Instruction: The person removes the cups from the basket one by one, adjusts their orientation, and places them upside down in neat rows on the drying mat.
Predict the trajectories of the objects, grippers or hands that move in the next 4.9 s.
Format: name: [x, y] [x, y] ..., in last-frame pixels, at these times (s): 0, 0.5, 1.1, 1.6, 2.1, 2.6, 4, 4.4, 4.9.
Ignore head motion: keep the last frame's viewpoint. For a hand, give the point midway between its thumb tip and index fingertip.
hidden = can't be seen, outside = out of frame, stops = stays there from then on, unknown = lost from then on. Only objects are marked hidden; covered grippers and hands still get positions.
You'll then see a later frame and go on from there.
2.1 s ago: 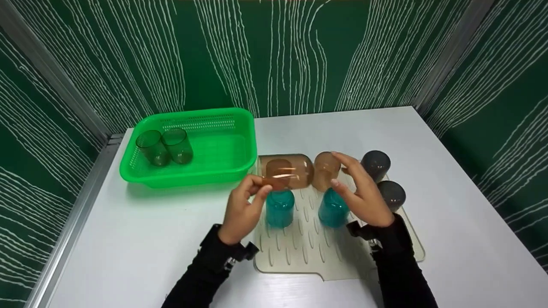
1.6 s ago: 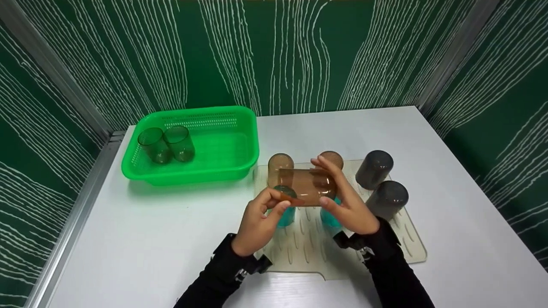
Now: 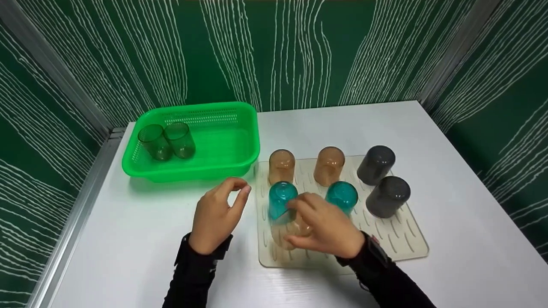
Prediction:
translucent amber cup: [291, 229] [287, 245] [287, 240] stops
left hand: [260, 186] [249, 180] [247, 181] [247, 180] [248, 181] [250, 181] [228, 132] [215, 123] [211, 135]
right hand: [300, 218] [288, 231] [285, 236] [283, 234] [295, 212] [323, 182] [347, 170] stops

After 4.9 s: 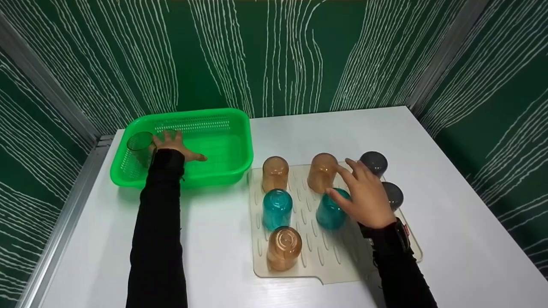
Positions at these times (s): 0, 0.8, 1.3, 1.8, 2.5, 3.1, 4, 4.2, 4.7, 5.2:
translucent pink cup: hidden [175, 150] [173, 145] [180, 129] [248, 166] [291, 197] [309, 206] [308, 208] [318, 207] [336, 208]
left hand: [203, 142] [193, 152] [188, 138] [196, 126] [256, 171] [294, 206] [314, 221] [313, 223] [281, 207] [252, 186]
right hand: [343, 177] [342, 178] [341, 178] [337, 180] [334, 177] [336, 187] [331, 196] [329, 196] [333, 194] [346, 198]

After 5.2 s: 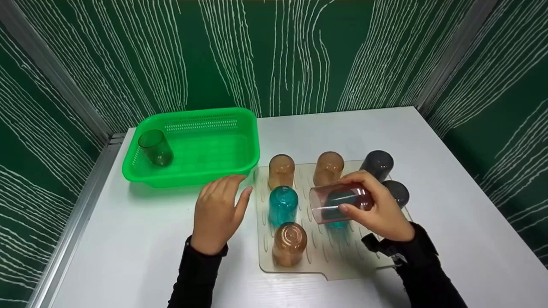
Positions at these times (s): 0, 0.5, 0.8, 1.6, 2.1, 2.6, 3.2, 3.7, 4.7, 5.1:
translucent pink cup: [341, 203] [349, 215] [349, 230] [348, 245] stops
left hand: [259, 181] [244, 176] [244, 176] [248, 178] [247, 178] [247, 179] [247, 179] [248, 179] [241, 167] [218, 132]
right hand: [351, 193] [356, 207] [354, 222] [351, 236] [348, 233] [349, 229] [361, 196] [365, 167] [370, 170] [370, 170]

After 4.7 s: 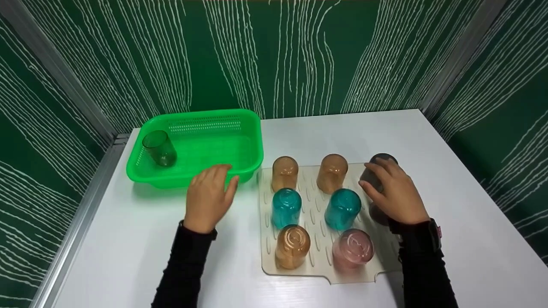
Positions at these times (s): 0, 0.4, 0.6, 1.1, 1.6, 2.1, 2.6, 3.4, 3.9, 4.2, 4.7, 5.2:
translucent pink cup: [160, 149] [160, 149] [160, 149] [160, 149] [160, 149] [162, 148] [164, 152] [184, 130] [239, 146] [271, 165] [313, 194] [328, 208]
left hand: [245, 169] [222, 133] [209, 125] [191, 132] [189, 143] [181, 155] [177, 152] [189, 125] [238, 145] [269, 169] [305, 201] [320, 219]
right hand: [374, 173] [374, 173] [375, 173] [380, 173] [385, 173] [388, 172] [388, 172] [384, 174] [381, 174] [379, 173] [359, 192] [349, 207]

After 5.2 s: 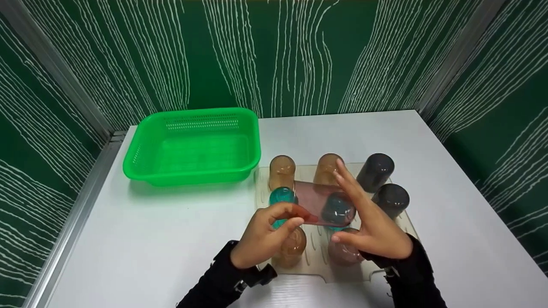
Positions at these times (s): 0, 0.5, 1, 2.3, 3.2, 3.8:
translucent pink cup: [324, 204] [328, 207] [330, 210] [400, 215] [393, 239] [394, 242]
left hand: [316, 217] [322, 224] [322, 228] [259, 186] stops
right hand: [345, 205] [339, 206] [341, 210] [409, 208] [402, 230] [400, 231]

